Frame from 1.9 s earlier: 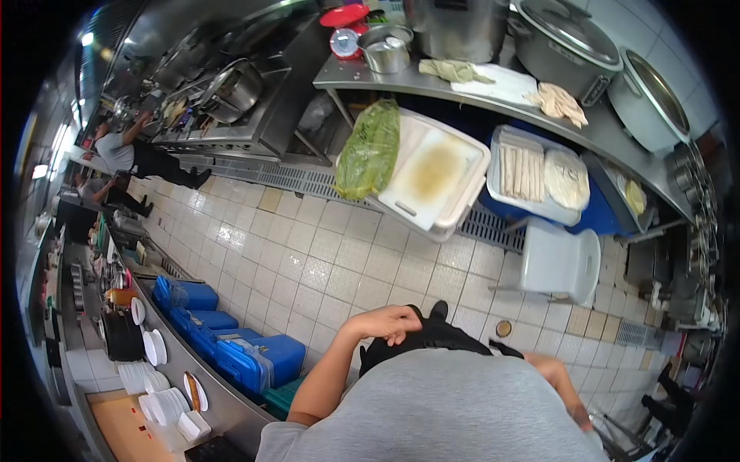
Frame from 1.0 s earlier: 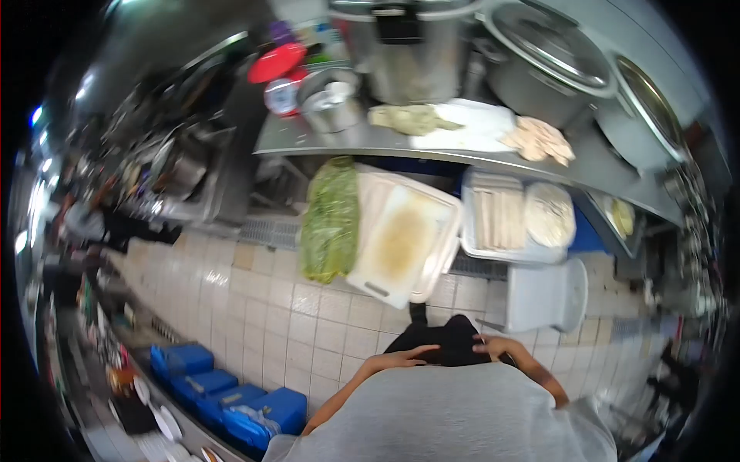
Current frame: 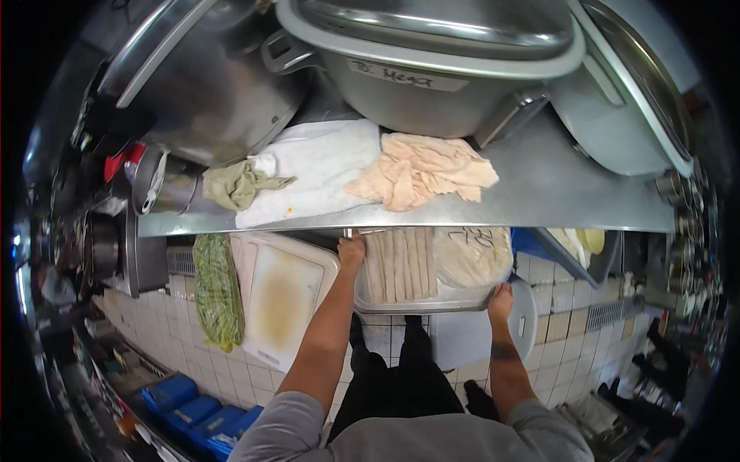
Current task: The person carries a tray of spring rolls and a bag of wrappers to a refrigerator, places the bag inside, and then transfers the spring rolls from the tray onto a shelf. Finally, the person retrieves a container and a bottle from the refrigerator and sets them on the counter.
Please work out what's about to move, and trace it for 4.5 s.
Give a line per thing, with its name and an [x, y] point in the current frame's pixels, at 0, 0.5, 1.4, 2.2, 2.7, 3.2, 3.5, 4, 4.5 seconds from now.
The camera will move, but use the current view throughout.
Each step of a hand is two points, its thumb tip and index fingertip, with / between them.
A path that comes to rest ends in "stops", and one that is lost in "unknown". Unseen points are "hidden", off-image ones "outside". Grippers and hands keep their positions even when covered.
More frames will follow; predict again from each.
metal tray of spring rolls: [430, 266] [441, 275] [413, 318] [261, 403] [286, 362] [307, 314] [309, 306] [287, 332] [191, 393]
left hand: [355, 230]/[346, 234] [369, 233]/[359, 248] [320, 326]/[332, 333] [219, 440]/[232, 436] [216, 375]/[224, 374] [264, 353]/[273, 357] [260, 352]/[268, 360] [221, 372]/[232, 369] [159, 430]/[170, 427]
right hand: [499, 286]/[502, 285] [514, 291]/[519, 284] [513, 300]/[514, 301] [300, 377]/[310, 373] [364, 356]/[373, 354] [365, 265]/[376, 265] [357, 249]/[365, 244] [368, 290]/[380, 286] [192, 372]/[208, 377]

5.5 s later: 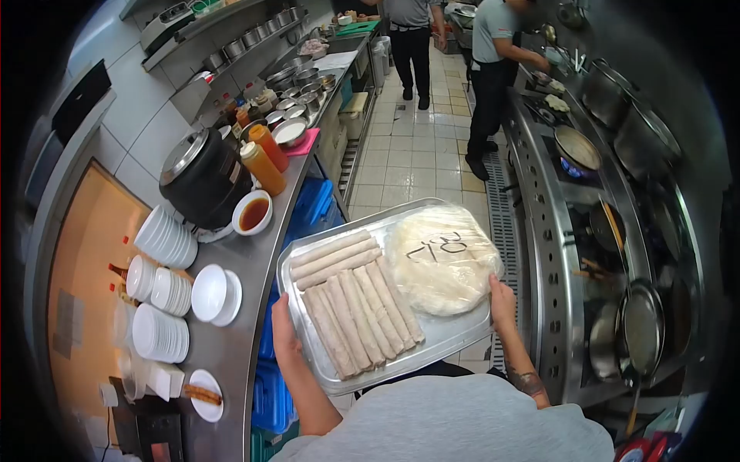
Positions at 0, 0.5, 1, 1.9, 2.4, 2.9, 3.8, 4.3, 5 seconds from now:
metal tray of spring rolls: [387, 295] [432, 85] [393, 34] [389, 2] [390, 2] outside [374, 4] stops
plastic bag of round wrappers: [443, 260] [443, 260] [443, 260] [443, 260] [443, 260] [443, 260] [443, 260] [378, 19] [376, 8]
left hand: [281, 295]/[291, 291] [356, 137]/[364, 141] [339, 82]/[339, 91] [355, 35]/[357, 39] [367, 26]/[366, 31] [368, 16]/[368, 18] [353, 20]/[349, 24] [378, 20]/[376, 24] [369, 6]/[369, 9]
right hand: [493, 277]/[487, 291] [504, 148]/[502, 166] [443, 78]/[448, 89] [417, 27]/[422, 34] [420, 21]/[423, 27] [407, 12]/[410, 17] [386, 17]/[387, 21] [384, 17]/[385, 18] [381, 7]/[376, 9]

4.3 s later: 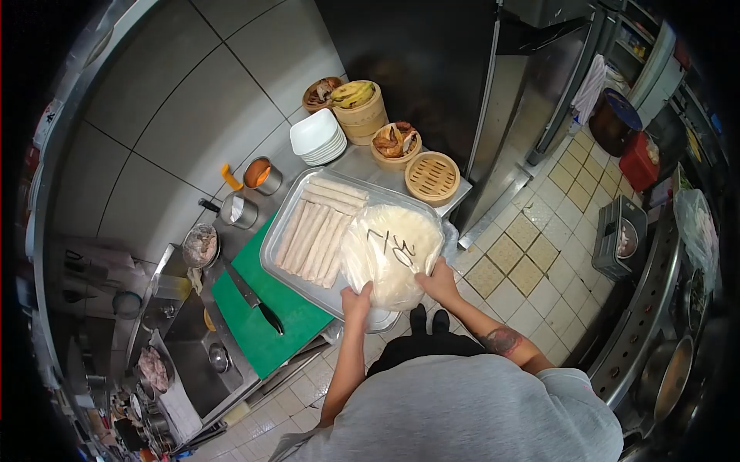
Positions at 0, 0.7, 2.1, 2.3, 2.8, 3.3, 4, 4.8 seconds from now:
plastic bag of round wrappers: [392, 253] [381, 238] [385, 220] [385, 218] [384, 213] [388, 213] [385, 210] [391, 206]
left hand: [368, 282]/[355, 286] [291, 278]/[325, 248] [382, 283]/[358, 260] [379, 284]/[341, 266] [370, 304]/[366, 297] [358, 271]/[338, 239] [388, 260]/[384, 251] [378, 246]/[369, 243]
right hand: [419, 271]/[431, 262] [442, 217]/[422, 194] [383, 253]/[372, 221] [366, 241]/[350, 214] [389, 293]/[352, 262] [379, 231]/[367, 232] [396, 216]/[396, 216] [371, 223]/[383, 234]

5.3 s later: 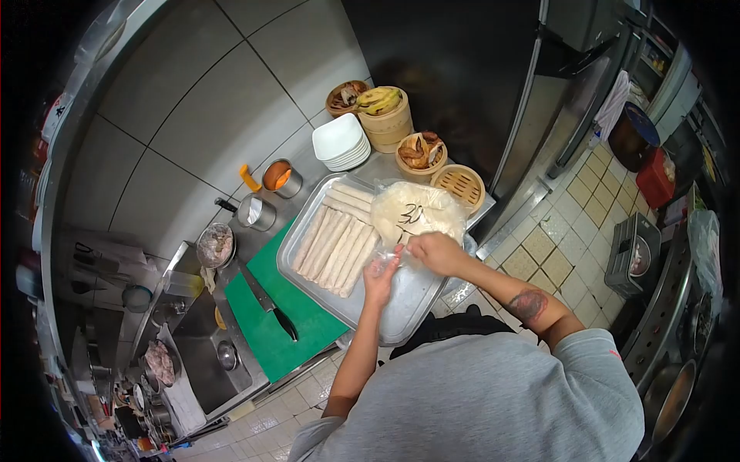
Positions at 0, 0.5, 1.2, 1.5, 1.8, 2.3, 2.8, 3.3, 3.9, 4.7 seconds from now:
plastic bag of round wrappers: [417, 217] [400, 240] [411, 221] [414, 228] [416, 229] [511, 244] [603, 170] [632, 168] [641, 129] [620, 99]
grey refrigerator door with a bar handle and towel: [601, 110] [601, 110] [601, 110] [601, 110] [601, 110] [601, 110] [615, 79] [614, 73] [647, 101] [639, 108]
left hand: [400, 260]/[398, 251] [396, 274]/[406, 267] [368, 265]/[368, 254] [393, 244]/[388, 249] [404, 244]/[389, 238] [486, 255]/[487, 241] [596, 174]/[595, 167] [632, 175]/[627, 167] [639, 129]/[636, 124] [612, 90]/[612, 92]
right hand: [411, 250]/[417, 252] [406, 254]/[396, 253] [424, 287]/[402, 256] [504, 265]/[502, 231] [582, 268]/[583, 246] [634, 172]/[631, 152] [636, 86]/[640, 80] [636, 74]/[637, 75] [683, 136]/[685, 135] [686, 152]/[689, 151]

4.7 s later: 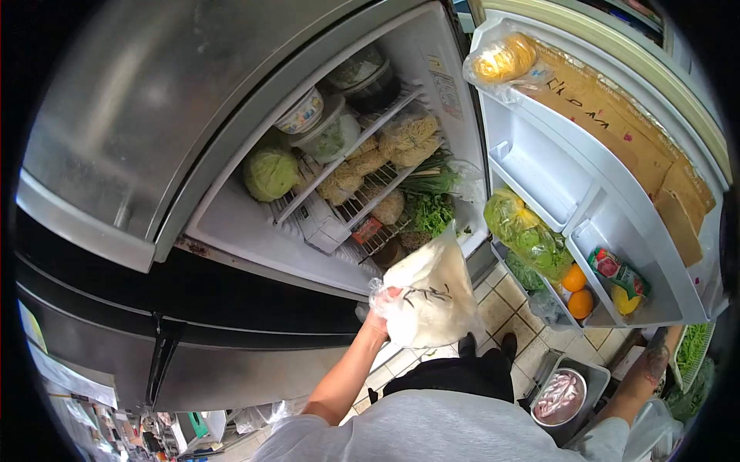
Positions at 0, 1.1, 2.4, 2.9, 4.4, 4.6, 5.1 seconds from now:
plastic bag of round wrappers: [430, 296] [428, 296] [371, 194] [369, 195] hidden hidden hidden
grey refrigerator door with a bar handle and towel: [595, 185] [586, 197] [590, 202] [597, 197] [415, 406] [345, 372] [346, 352]
left hand: [394, 290]/[405, 286] [395, 292]/[406, 289] [362, 200]/[365, 190] [364, 199]/[368, 190] outside outside outside
right hand: [670, 317]/[680, 312] [667, 331]/[677, 327] [662, 339]/[672, 337] [666, 330]/[676, 327] [434, 400]/[448, 397] [338, 339]/[347, 327] [327, 304]/[359, 289]

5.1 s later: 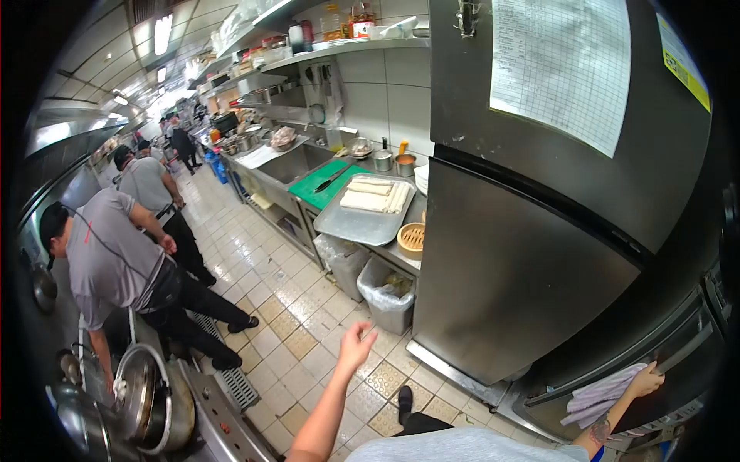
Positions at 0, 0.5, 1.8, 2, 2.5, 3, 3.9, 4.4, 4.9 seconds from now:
grey refrigerator door with a bar handle and towel: [630, 381] [616, 301] [616, 301] [616, 301] [616, 301] [616, 301] [616, 301] [616, 301] hidden
dark steel freezer door with a paper sheet: [561, 110] [544, 102] hidden hidden [651, 172] stops
pale green bottle with a red band: hidden hidden [537, 68] [537, 68] [537, 68] [545, 75] [582, 103] [580, 142] [570, 184]
round steel container: hidden hidden [518, 93] [518, 93] [518, 93] [518, 93] [520, 91] [523, 73] [470, 70]
left hand: [376, 333]/[370, 326] [443, 114]/[434, 106] [419, 202]/[425, 190] [439, 183]/[444, 171] [470, 146]/[472, 130] [469, 145]/[470, 134] [525, 99]/[513, 76] [538, 71]/[523, 61] [467, 29]/[469, 40]
right hand: [655, 362]/[661, 373] [520, 213]/[519, 203] [573, 457]/[568, 445] [572, 453]/[560, 444] [561, 95]/[568, 100] [566, 62]/[575, 71] [623, 103]/[635, 110] [638, 157]/[645, 162] [640, 199]/[635, 186]

